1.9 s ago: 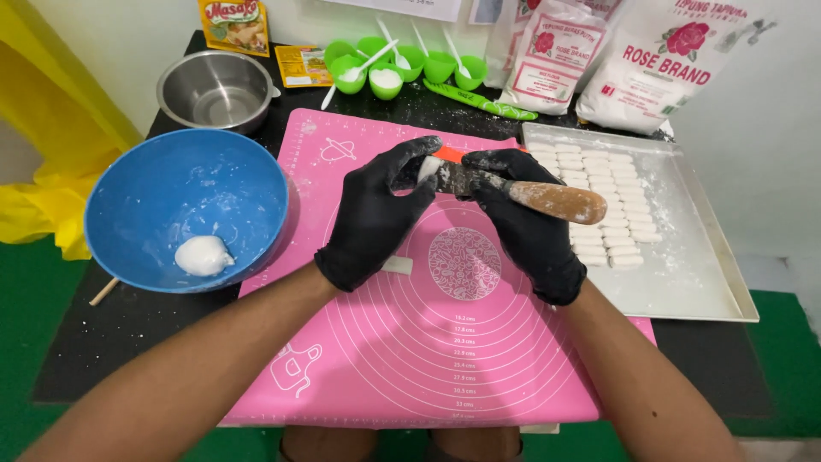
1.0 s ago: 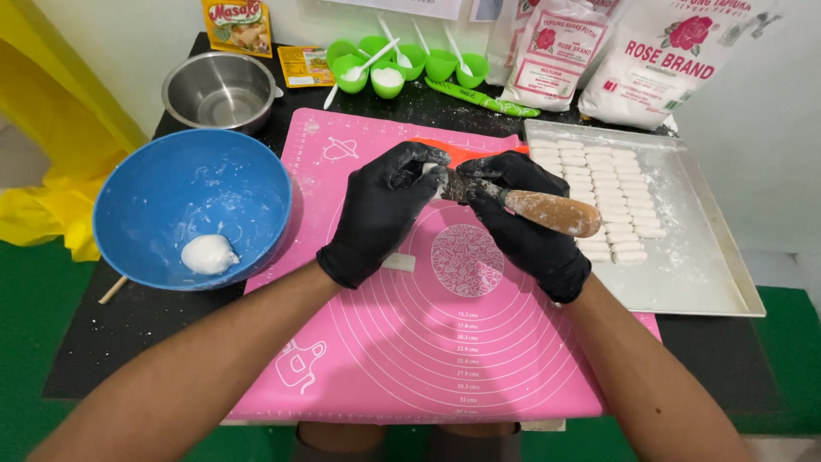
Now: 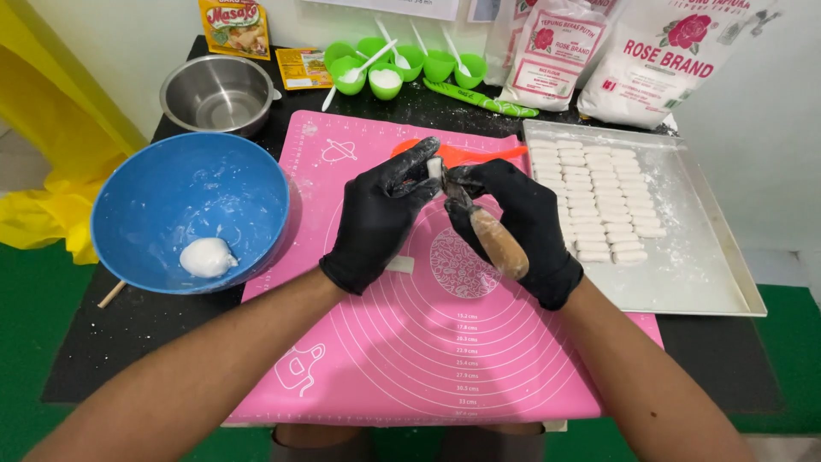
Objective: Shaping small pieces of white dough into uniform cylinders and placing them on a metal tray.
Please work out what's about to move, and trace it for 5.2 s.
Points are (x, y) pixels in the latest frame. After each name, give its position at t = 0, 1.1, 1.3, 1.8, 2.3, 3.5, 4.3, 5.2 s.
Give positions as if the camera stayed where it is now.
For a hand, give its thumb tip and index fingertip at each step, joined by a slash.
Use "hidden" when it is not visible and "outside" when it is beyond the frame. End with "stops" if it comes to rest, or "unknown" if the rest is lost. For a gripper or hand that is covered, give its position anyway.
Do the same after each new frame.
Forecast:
metal scraper with wooden handle: (486, 227) (480, 200) (481, 204) (493, 196) stops
small white dough cylinder: (435, 169) (426, 167) (424, 166) (428, 171) (448, 177) (444, 173) (431, 183) (460, 205)
left hand: (438, 173)/(430, 141) (435, 176)/(426, 142) (435, 176)/(426, 140) (440, 174)/(434, 148) (439, 166)/(435, 150) (434, 166)/(433, 148) (425, 174)/(424, 143) (460, 202)/(463, 180)
right hand: (443, 209)/(456, 182) (487, 177)/(486, 164) (468, 194)/(482, 168) (433, 203)/(446, 169) (441, 192)/(452, 162) (443, 190)/(456, 164) (437, 208)/(449, 164) (470, 168)/(476, 131)

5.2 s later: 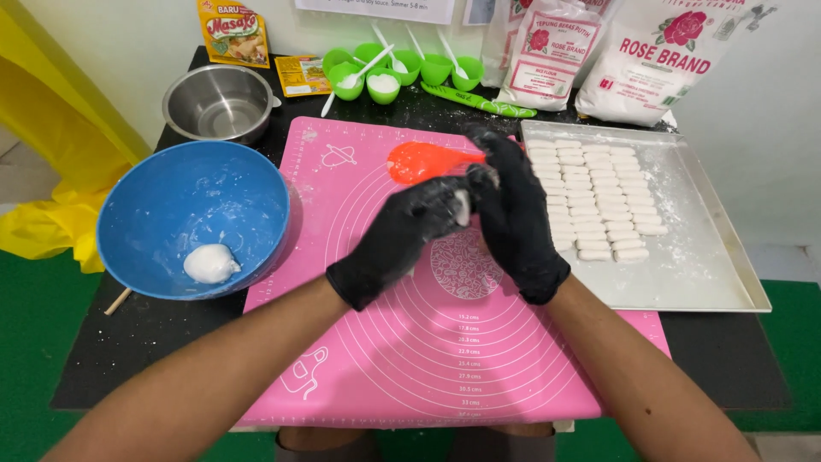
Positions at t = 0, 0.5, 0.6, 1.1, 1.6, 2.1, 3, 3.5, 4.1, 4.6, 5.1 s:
small white dough cylinder: (462, 207) hidden hidden hidden hidden (469, 208) (451, 199) (437, 190) (440, 188) (442, 176) (447, 181)
left hand: (462, 204)/(465, 182) (479, 193)/(495, 197) (474, 184)/(504, 191) (460, 189)/(504, 198) (446, 196)/(515, 208) (463, 209)/(470, 194) (445, 192)/(446, 169) (436, 176)/(432, 155) (445, 178)/(437, 156) (434, 170)/(434, 160) (432, 172)/(435, 163)
right hand: (471, 170)/(476, 133) (500, 165)/(502, 122) (441, 196)/(463, 138) (400, 231)/(420, 147) (440, 185)/(456, 132) (520, 136)/(505, 113) (458, 173)/(464, 140) (430, 215)/(440, 160) (434, 213)/(447, 160) (447, 192)/(454, 164) (441, 192)/(453, 162)

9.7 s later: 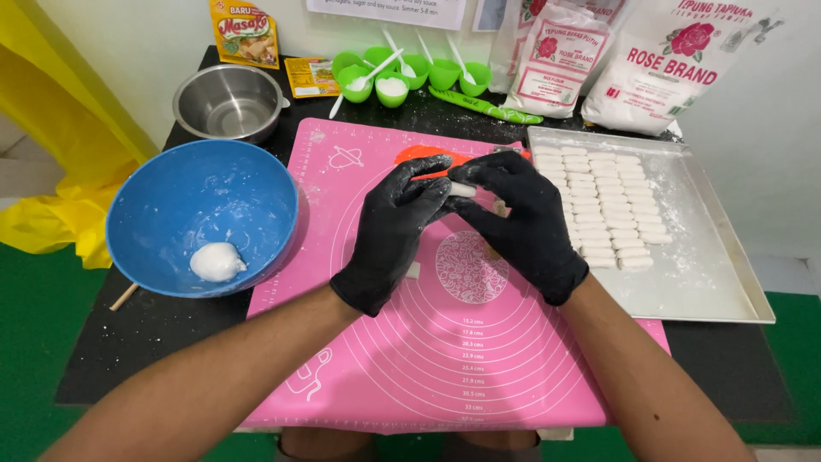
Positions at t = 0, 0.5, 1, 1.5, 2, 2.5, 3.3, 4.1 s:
small white dough cylinder: (459, 190) (454, 191) (455, 189) (450, 187) (455, 190) (458, 188) (444, 185) (453, 191)

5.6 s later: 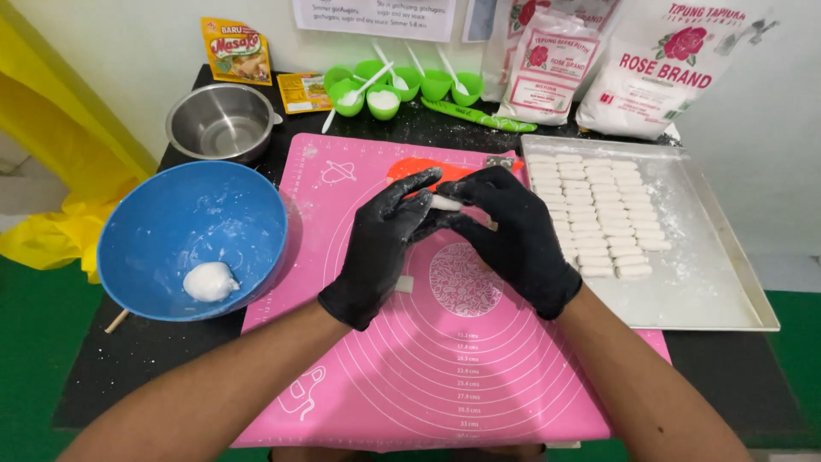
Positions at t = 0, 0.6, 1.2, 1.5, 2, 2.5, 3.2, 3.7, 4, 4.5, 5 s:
small white dough cylinder: (444, 203) (441, 205) (405, 231) (457, 257) hidden hidden (467, 253) (469, 258) (470, 262) (467, 257) (426, 209)
left hand: (431, 192)/(436, 172) (428, 194)/(434, 172) (384, 166)/(449, 171) (452, 182)/(516, 204) (469, 178)/(514, 191) (466, 192)/(509, 195) (440, 170)/(510, 179) (455, 182)/(503, 198) (448, 180)/(507, 191) (435, 174)/(501, 184) (390, 148)/(446, 140)
right hand: (439, 219)/(447, 188) (440, 220)/(448, 189) (432, 213)/(437, 202) (478, 187)/(475, 153) (437, 244)/(437, 161) (442, 196)/(451, 152) (520, 161)/(530, 126) (430, 209)/(441, 166) (477, 180)/(490, 141) (485, 174)/(494, 139) (435, 233)/(443, 182)

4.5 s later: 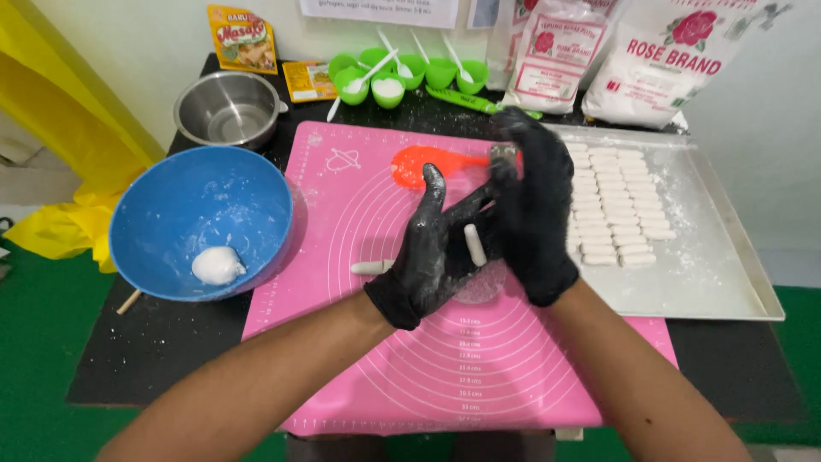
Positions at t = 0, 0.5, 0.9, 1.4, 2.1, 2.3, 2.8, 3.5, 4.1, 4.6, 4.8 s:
small white dough cylinder: (475, 244) (434, 196) (429, 193) (437, 205) (426, 203) (444, 212) (467, 261) (439, 212) (463, 250) (449, 226) (423, 198)
left hand: (443, 160)/(510, 170) (397, 134)/(454, 126) (392, 131)/(446, 118) (420, 143)/(458, 135) (390, 121)/(461, 118) (408, 131)/(481, 133) (463, 191)/(510, 194) (387, 127)/(472, 128) (454, 160)/(505, 158) (403, 143)/(483, 139) (373, 120)/(437, 106)
right hand: (494, 159)/(503, 123) (443, 219)/(451, 168) (440, 216)/(444, 188) (435, 231)/(443, 180) (431, 229)/(436, 165) (479, 171)/(488, 128) (472, 187)/(490, 136) (457, 206)/(473, 168) (465, 176)/(480, 135) (484, 168)/(501, 136) (448, 192)/(465, 165)

